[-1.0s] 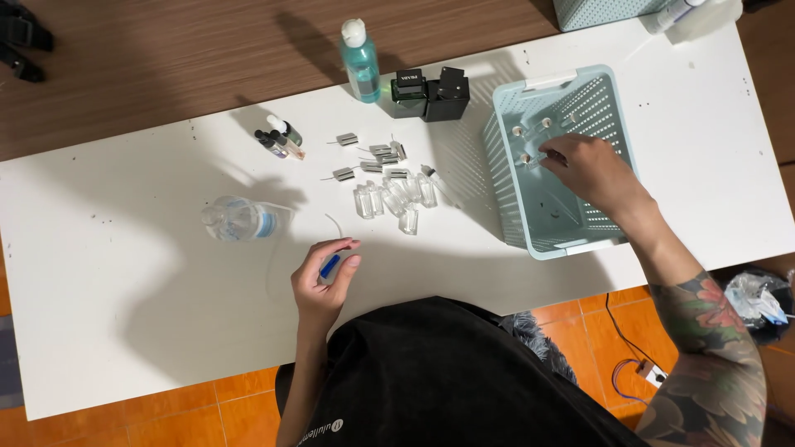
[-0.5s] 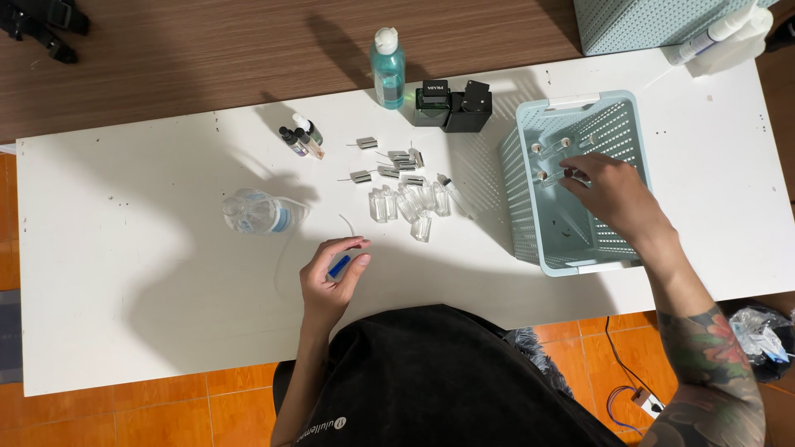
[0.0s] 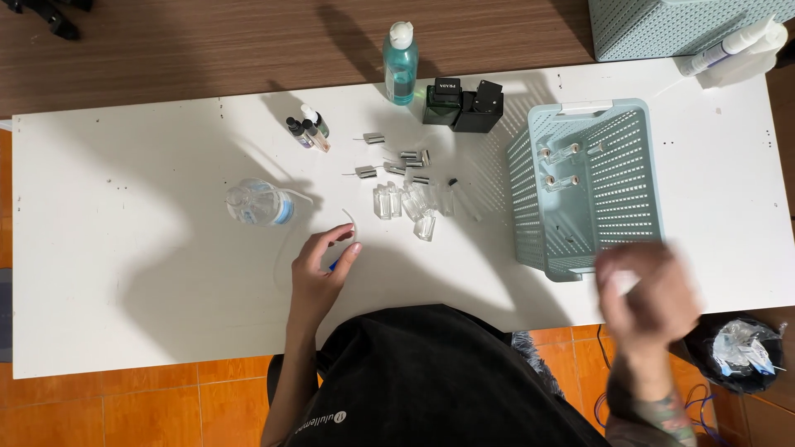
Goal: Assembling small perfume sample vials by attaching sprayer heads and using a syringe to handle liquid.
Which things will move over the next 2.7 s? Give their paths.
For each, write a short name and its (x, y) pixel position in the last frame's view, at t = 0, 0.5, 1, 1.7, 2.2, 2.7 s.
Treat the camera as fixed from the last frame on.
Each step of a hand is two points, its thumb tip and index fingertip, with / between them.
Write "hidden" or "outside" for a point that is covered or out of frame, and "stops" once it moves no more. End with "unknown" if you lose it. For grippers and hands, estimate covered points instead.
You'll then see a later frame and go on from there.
left hand: (354, 247)/(352, 228) (369, 254)/(351, 242) (352, 248)/(348, 250) (341, 241)/(349, 240) (355, 244)/(357, 240) (362, 245)/(369, 240)
right hand: (613, 264)/(603, 264) (440, 273)/(435, 273) (451, 232)/(459, 224) (465, 208)/(475, 189) (471, 214)/(479, 200) (472, 216)/(470, 214)

